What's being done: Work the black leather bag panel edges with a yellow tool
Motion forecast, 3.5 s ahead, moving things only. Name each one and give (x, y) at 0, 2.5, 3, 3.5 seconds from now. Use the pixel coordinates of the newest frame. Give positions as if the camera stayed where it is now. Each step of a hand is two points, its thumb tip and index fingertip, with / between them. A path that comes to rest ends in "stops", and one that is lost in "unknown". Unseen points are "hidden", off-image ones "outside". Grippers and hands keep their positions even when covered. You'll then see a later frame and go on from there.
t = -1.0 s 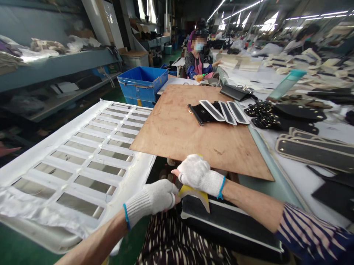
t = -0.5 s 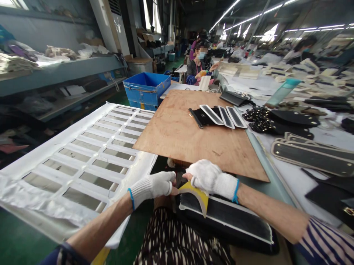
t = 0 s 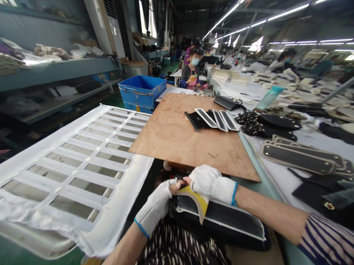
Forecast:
yellow hand tool: (195, 197) (192, 198) (207, 222) (178, 221)
left hand: (183, 185)/(189, 185) (180, 209)/(181, 206) (172, 247)/(172, 219) (164, 247)/(161, 208)
right hand: (184, 178)/(194, 183) (191, 208)/(191, 204) (201, 228)/(202, 222) (176, 224)/(168, 205)

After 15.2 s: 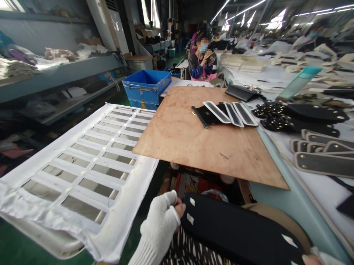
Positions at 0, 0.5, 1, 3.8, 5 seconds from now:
black leather bag panel: (239, 231) (236, 233) (229, 232) (228, 225) (222, 219)
left hand: (184, 205)/(181, 211) (188, 204)/(187, 206) (261, 259)/(273, 250) (256, 253)/outside (249, 244)/(266, 230)

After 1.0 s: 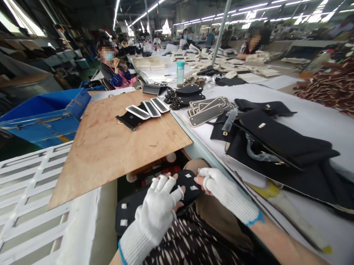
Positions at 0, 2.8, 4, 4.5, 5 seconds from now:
black leather bag panel: (158, 202) (154, 199) (152, 197) (151, 205) (156, 205)
left hand: (180, 201)/(185, 188) (179, 199)/(199, 191) (176, 197)/(180, 179) (185, 197)/(187, 174) (186, 196)/(186, 175)
right hand: (195, 178)/(202, 185) (203, 179)/(201, 179) (190, 166)/(184, 174) (190, 167)/(186, 170) (192, 161)/(185, 167)

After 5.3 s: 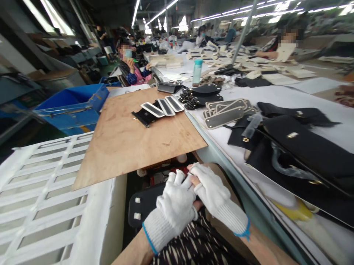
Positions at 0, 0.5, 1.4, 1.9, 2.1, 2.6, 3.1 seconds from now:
black leather bag panel: (169, 200) (176, 200) (167, 203) (175, 198) (178, 196) (177, 196) (172, 197)
left hand: (204, 200)/(197, 181) (167, 195)/(167, 196) (131, 204)/(128, 217) (129, 205)/(130, 198) (131, 209)/(131, 200) (132, 208)/(130, 200) (141, 189)/(144, 189)
right hand: (194, 175)/(189, 172) (192, 177)/(191, 175) (191, 176)/(192, 177) (168, 194)/(164, 183) (145, 215)/(139, 191) (137, 216)/(136, 194) (151, 204)/(146, 186)

